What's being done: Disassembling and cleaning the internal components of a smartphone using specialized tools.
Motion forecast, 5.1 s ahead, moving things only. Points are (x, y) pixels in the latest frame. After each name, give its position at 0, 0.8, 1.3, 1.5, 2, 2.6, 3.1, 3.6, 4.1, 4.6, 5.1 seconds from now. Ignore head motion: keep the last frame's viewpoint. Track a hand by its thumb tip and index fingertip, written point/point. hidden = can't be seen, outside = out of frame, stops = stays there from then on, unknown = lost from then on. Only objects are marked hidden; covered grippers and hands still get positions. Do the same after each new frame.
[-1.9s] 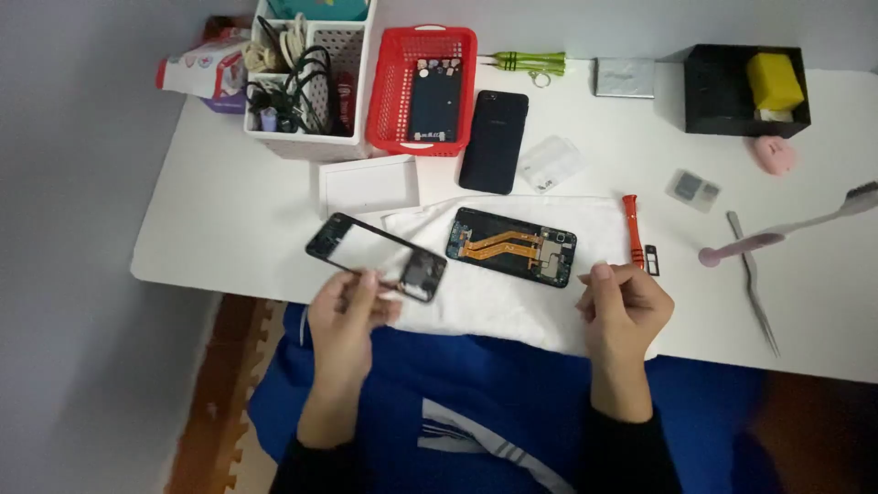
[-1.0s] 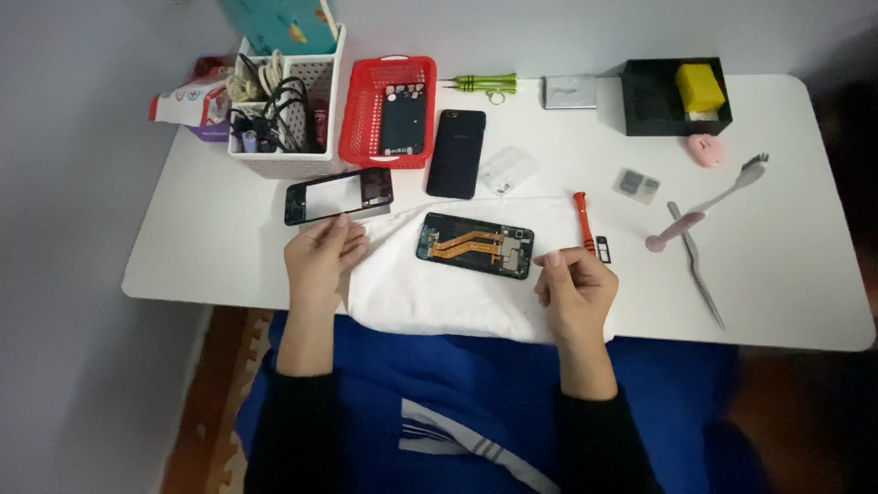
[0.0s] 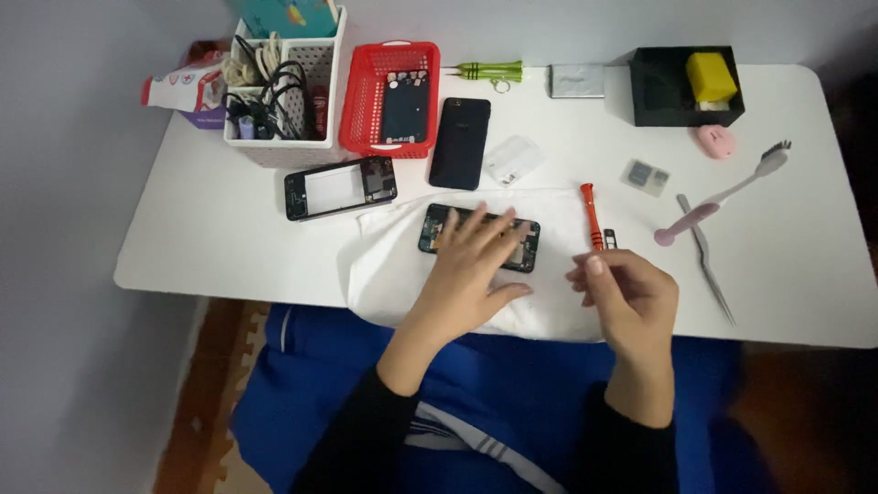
opened smartphone with orange ribbon cables: (479, 237) (480, 231) (480, 231) (480, 231) (480, 231) (480, 231) (480, 231) (480, 231) (482, 240) (493, 265) (492, 270)
left hand: (531, 286)/(528, 226) (551, 350)/(555, 331) (549, 350)/(552, 332) (549, 354)/(552, 336) (548, 361)/(549, 339) (541, 333)/(535, 317) (524, 320)/(510, 324) (515, 315)/(508, 324) (502, 272)/(477, 211) (513, 302)/(485, 244) (517, 305)/(486, 240)
right hand: (590, 258)/(580, 266) (540, 349)/(546, 354) (541, 353)/(547, 357) (538, 359)/(542, 360) (539, 364)/(548, 365) (544, 320)/(544, 335) (524, 320)/(522, 323) (530, 324)/(535, 332) (599, 265)/(613, 257) (610, 268)/(614, 265) (697, 262)/(716, 283)

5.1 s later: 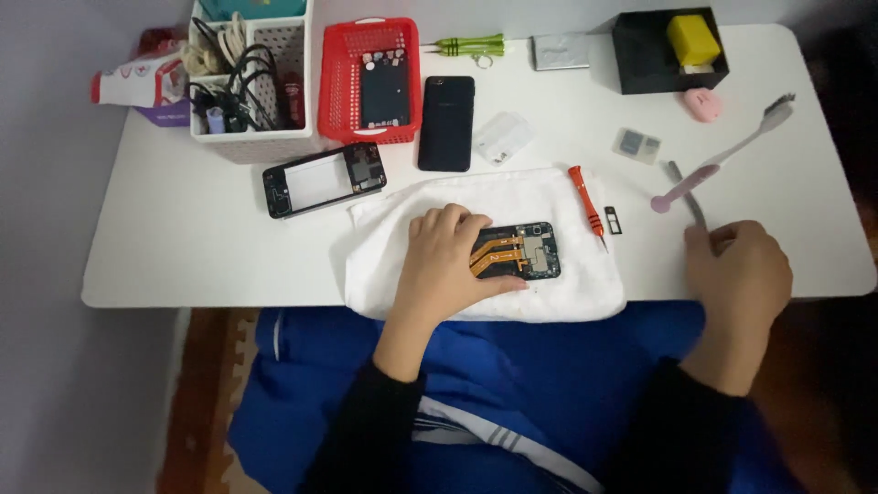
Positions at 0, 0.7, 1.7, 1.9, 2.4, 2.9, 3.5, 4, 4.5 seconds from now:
metal tweezers: (698, 220) (704, 375) (603, 325) (600, 325) (591, 332) (593, 333) (594, 335) (598, 331) (597, 326)
left hand: (524, 287)/(485, 224) (521, 288)/(482, 229) (520, 287)/(486, 229) (521, 287)/(487, 229) (520, 287)/(490, 233) (521, 284)/(521, 226) (520, 281)/(523, 240) stops
right hand: (695, 228)/(713, 247) (641, 334)/(657, 315) (565, 296)/(573, 291) (564, 293)/(571, 291) (553, 300)/(559, 297) (557, 289)/(566, 292) (558, 287)/(566, 290) stops

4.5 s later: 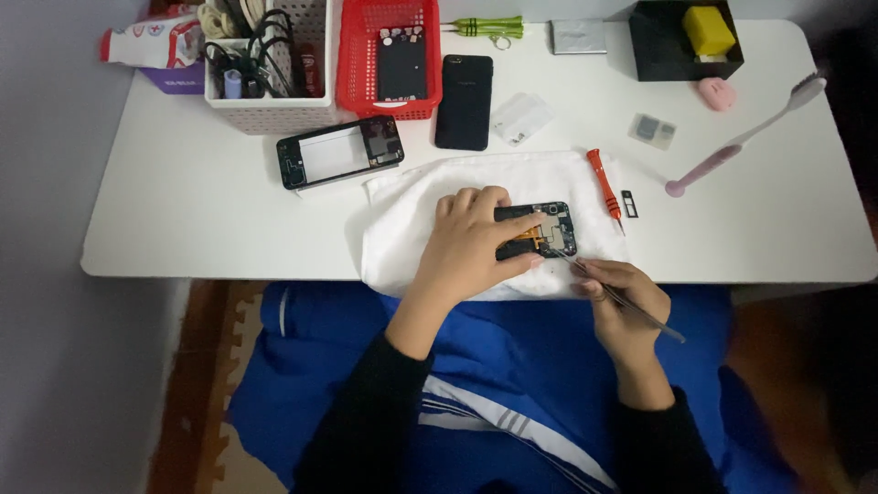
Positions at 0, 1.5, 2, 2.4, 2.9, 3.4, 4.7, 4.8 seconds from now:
metal tweezers: (621, 298) (616, 306) (612, 303) (609, 307) (620, 301) (604, 304) stops
right hand: (580, 271)/(587, 268) (573, 278)/(583, 276) (569, 269)/(575, 269) (565, 271)/(574, 273) (579, 274)/(587, 274) (565, 275)/(570, 276) stops

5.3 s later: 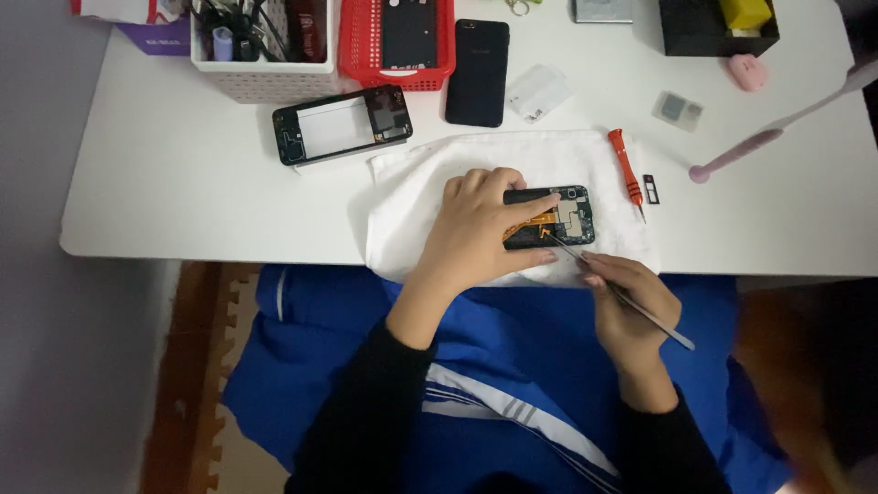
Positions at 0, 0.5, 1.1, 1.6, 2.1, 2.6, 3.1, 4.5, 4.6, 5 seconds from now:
metal tweezers: (623, 292) (619, 290) (642, 298) (613, 216) (392, 114) (645, 136) (663, 267) (653, 277) stops
small thin flex cable: (545, 232) (545, 232) (532, 239) (475, 168) (348, 125) (361, 124) stops
left hand: (552, 258)/(552, 202) (551, 259)/(550, 203) (550, 260)/(550, 203) (552, 257)/(543, 206) (545, 247)/(527, 210) (550, 250)/(551, 194) (548, 243)/(560, 192) (546, 245)/(558, 201) stops
right hand: (582, 265)/(588, 264) (579, 262)/(588, 263) (603, 273)/(605, 274) (563, 191)/(557, 191) (359, 122)/(360, 118) (565, 116)/(560, 121) (613, 248)/(609, 241) (597, 244)/(604, 245) stops

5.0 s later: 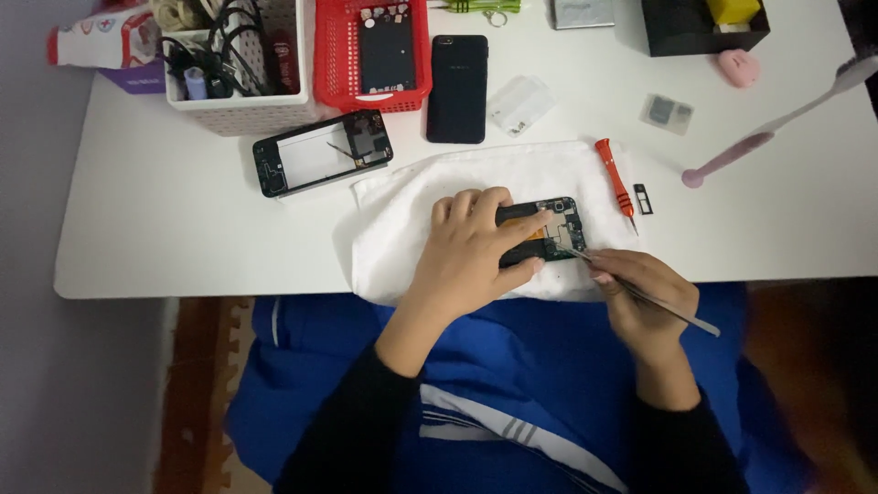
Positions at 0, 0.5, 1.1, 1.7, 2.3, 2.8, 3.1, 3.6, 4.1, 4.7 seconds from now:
metal tweezers: (642, 291) (630, 305) (619, 320) (624, 306) (631, 310) (639, 287) (632, 280) (614, 294) (618, 297) (616, 290)
left hand: (535, 263)/(546, 217) (536, 263)/(546, 217) (535, 263)/(545, 221) (550, 252)/(547, 224) (562, 251)/(549, 216) stops
right hand: (584, 260)/(591, 260) (575, 264)/(584, 267) (592, 308)/(581, 268) (570, 269)/(580, 265) (576, 267)/(584, 264) (587, 249)/(590, 245) (580, 243)/(586, 239) (573, 247)/(574, 245) (578, 255)/(579, 253) (575, 243)/(575, 243)

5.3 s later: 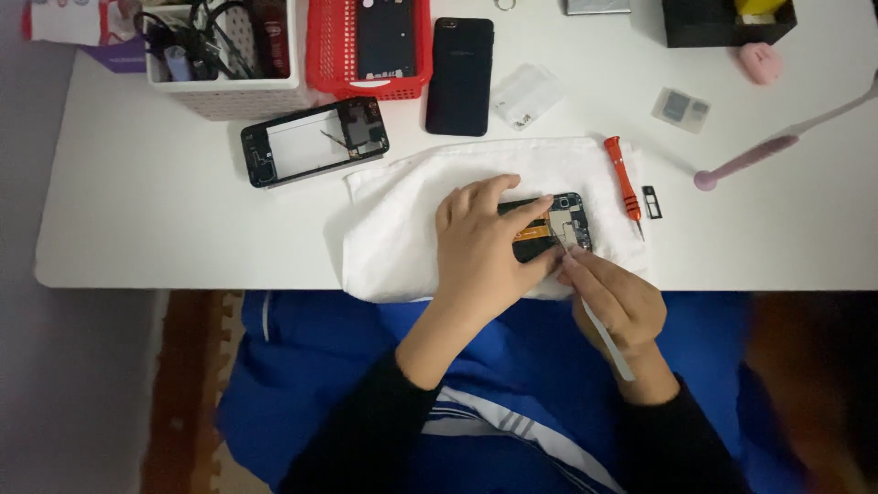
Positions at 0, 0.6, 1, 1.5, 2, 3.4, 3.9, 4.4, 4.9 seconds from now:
opened smartphone with orange ribbon cables: (525, 229) (527, 230) (524, 228) (503, 232) (491, 243) (544, 242) (498, 242) (489, 239) (489, 240)
metal tweezers: (594, 309) (627, 306) (654, 304) (637, 292) (634, 292) (654, 296) (637, 282) (629, 297) (617, 289)
left hand: (558, 255)/(545, 204) (567, 256)/(546, 197) (524, 271)/(530, 190) (481, 275)/(466, 202) (477, 322)/(432, 251) (541, 288)/(538, 199) (532, 286)/(516, 209) (550, 256)/(528, 202) (555, 265)/(552, 238)
right hand: (574, 261)/(561, 259) (591, 264)/(595, 261) (623, 262)/(619, 257) (611, 259)/(611, 254) (603, 260)/(604, 255) (643, 274)/(628, 244) (621, 259)/(629, 231) (579, 273)/(585, 255) (577, 263)/(582, 250)

